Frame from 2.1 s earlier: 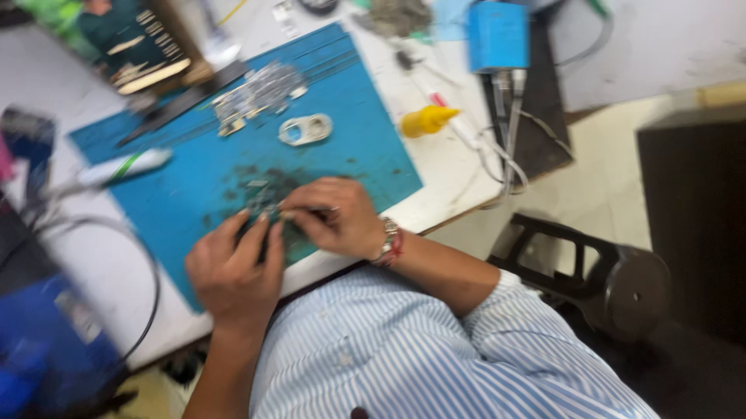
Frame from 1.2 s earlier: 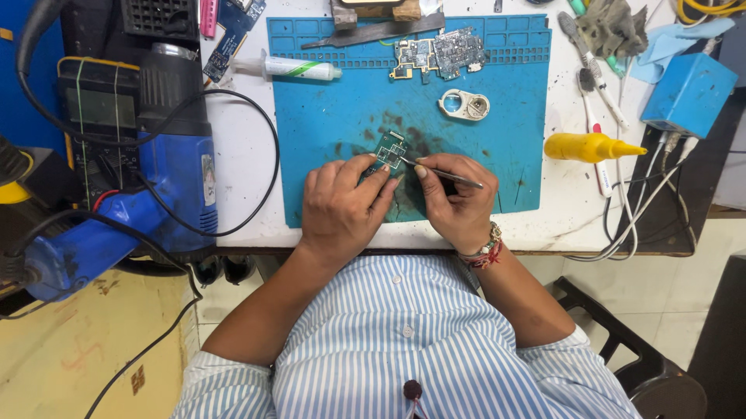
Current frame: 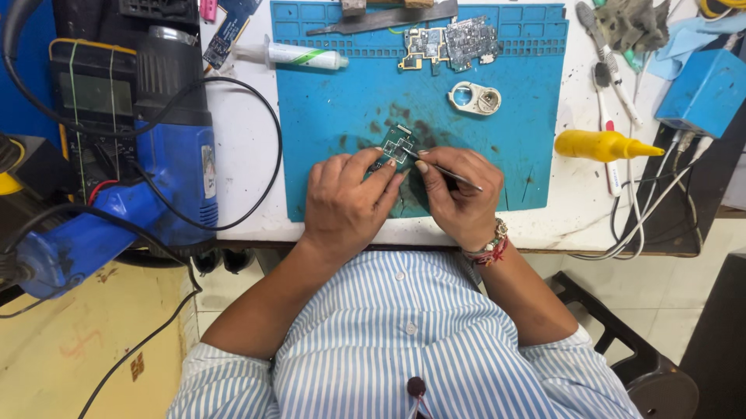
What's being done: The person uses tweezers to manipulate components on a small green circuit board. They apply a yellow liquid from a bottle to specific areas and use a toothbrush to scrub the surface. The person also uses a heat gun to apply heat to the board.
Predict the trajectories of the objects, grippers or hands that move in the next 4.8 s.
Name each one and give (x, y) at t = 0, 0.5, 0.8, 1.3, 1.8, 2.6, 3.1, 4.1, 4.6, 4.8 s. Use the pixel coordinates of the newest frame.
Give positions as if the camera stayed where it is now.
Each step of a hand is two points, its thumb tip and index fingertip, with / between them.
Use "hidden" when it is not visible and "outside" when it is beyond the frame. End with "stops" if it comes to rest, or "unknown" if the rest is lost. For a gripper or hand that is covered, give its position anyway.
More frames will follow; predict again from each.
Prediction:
metal tweezers: (444, 170) (441, 169) (449, 169) (453, 168) (446, 178) (434, 193) (437, 189) (429, 190) stops
left hand: (397, 181)/(390, 165) (397, 180)/(390, 163) (398, 180)/(391, 163) (398, 186)/(390, 165) (393, 195)/(387, 145) (394, 194)/(384, 140) stops
right hand: (422, 161)/(427, 155) (421, 161)/(424, 155) (426, 160)/(431, 153) (431, 158)/(434, 154) (424, 169)/(428, 167) (414, 184)/(415, 181) (414, 180)/(419, 179) (406, 183)/(408, 176) stops

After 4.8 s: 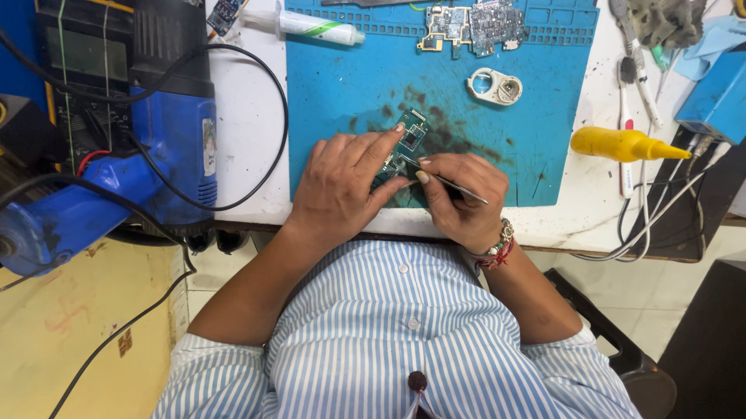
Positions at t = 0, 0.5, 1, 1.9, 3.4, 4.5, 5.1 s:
metal tweezers: (445, 180) (446, 185) (442, 185) (438, 189) hidden (480, 185) (483, 186)
yellow squeeze bottle: (621, 144) (621, 144) (621, 144) (621, 144) (621, 144) (456, 184) (457, 184)
right hand: (422, 174)/(427, 166) (420, 177)/(428, 171) (421, 178)/(423, 169) (421, 180)/(422, 174) (590, 216)/(590, 208) (468, 203)/(476, 170) (469, 202)/(476, 170)

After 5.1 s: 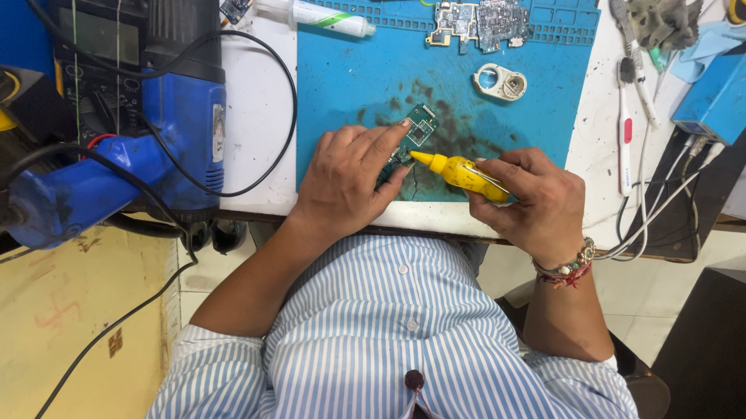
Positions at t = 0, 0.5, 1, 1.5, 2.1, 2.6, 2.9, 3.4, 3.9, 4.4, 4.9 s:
metal tweezers: (487, 177) (497, 179) (467, 181) (499, 170) (536, 211) (526, 204) (502, 178) (444, 177) (445, 179) (445, 178) (458, 176)
yellow squeeze bottle: (463, 173) (471, 171) (438, 174) (428, 173) (414, 162) (416, 157) (348, 78) (329, 73) stops
left hand: (404, 171)/(406, 120) (405, 173)/(407, 122) (426, 207)/(401, 137) (444, 191)/(438, 148) (443, 181)/(427, 134) (439, 175)/(422, 127) (381, 97)/(352, 45) (354, 129)/(272, 93) (399, 175)/(390, 137) (400, 175)/(392, 138) (390, 172)/(397, 140)
right hand: (473, 194)/(481, 161) (479, 192)/(492, 159) (439, 200)/(450, 165) (471, 176)/(469, 161) (504, 209)/(516, 179) (497, 194)/(506, 179) (476, 169)/(480, 157) (423, 172)/(429, 162) (424, 171)/(429, 163) (425, 171)/(431, 163) (433, 171)/(437, 161)

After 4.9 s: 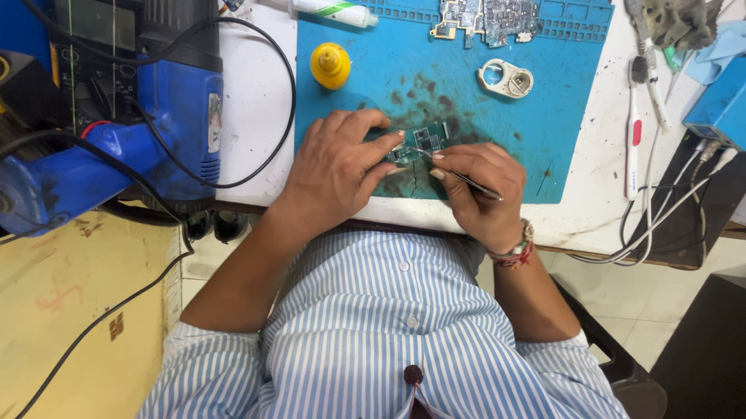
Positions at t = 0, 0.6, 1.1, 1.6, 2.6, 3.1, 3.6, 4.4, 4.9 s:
metal tweezers: (460, 176) (452, 181) (451, 185) (448, 185) (453, 184) (455, 181) (450, 186) (455, 180) (455, 177)
right hand: (435, 170)/(439, 160) (430, 175)/(429, 167) (431, 177)/(427, 168) (428, 178)/(426, 169) (429, 177)/(433, 169) (431, 172)/(436, 166) (426, 177)/(428, 171) (433, 173)/(437, 167) (430, 170)/(434, 161)

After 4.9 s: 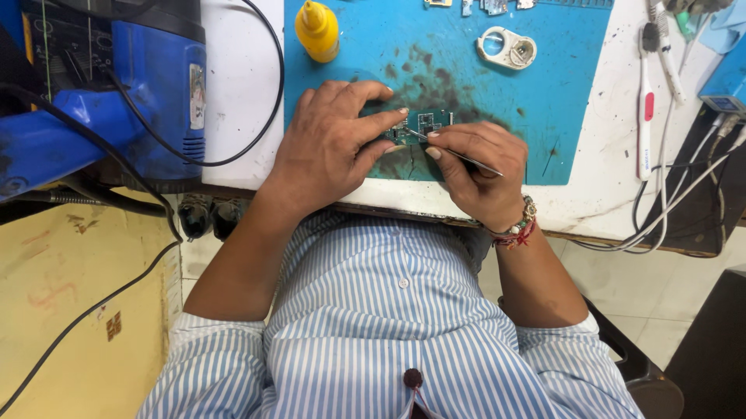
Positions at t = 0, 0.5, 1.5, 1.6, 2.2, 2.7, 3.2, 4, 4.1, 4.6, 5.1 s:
small green circuit board: (415, 126) (416, 126) (416, 125) (414, 125) (418, 103) stops
metal tweezers: (456, 154) (453, 155) (468, 149) (474, 149) (479, 109) (500, 134) (462, 163) stops
left hand: (391, 149)/(402, 112) (392, 147)/(402, 113) (391, 140)/(391, 131) (387, 132)/(382, 124) (386, 151)/(385, 136) (390, 143)/(384, 131) (398, 148)/(391, 137) (401, 154)/(396, 143) (404, 155)/(398, 142) (410, 160)/(403, 130) (409, 159)/(402, 132)
right hand: (429, 147)/(433, 136) (427, 152)/(431, 141) (442, 146)/(448, 134) (448, 144)/(454, 131) (449, 109)/(463, 79) (483, 117)/(480, 107) (439, 163)/(443, 145) (436, 160)/(437, 150) (438, 159)/(440, 150) (440, 157)/(448, 150) (440, 157)/(447, 152)

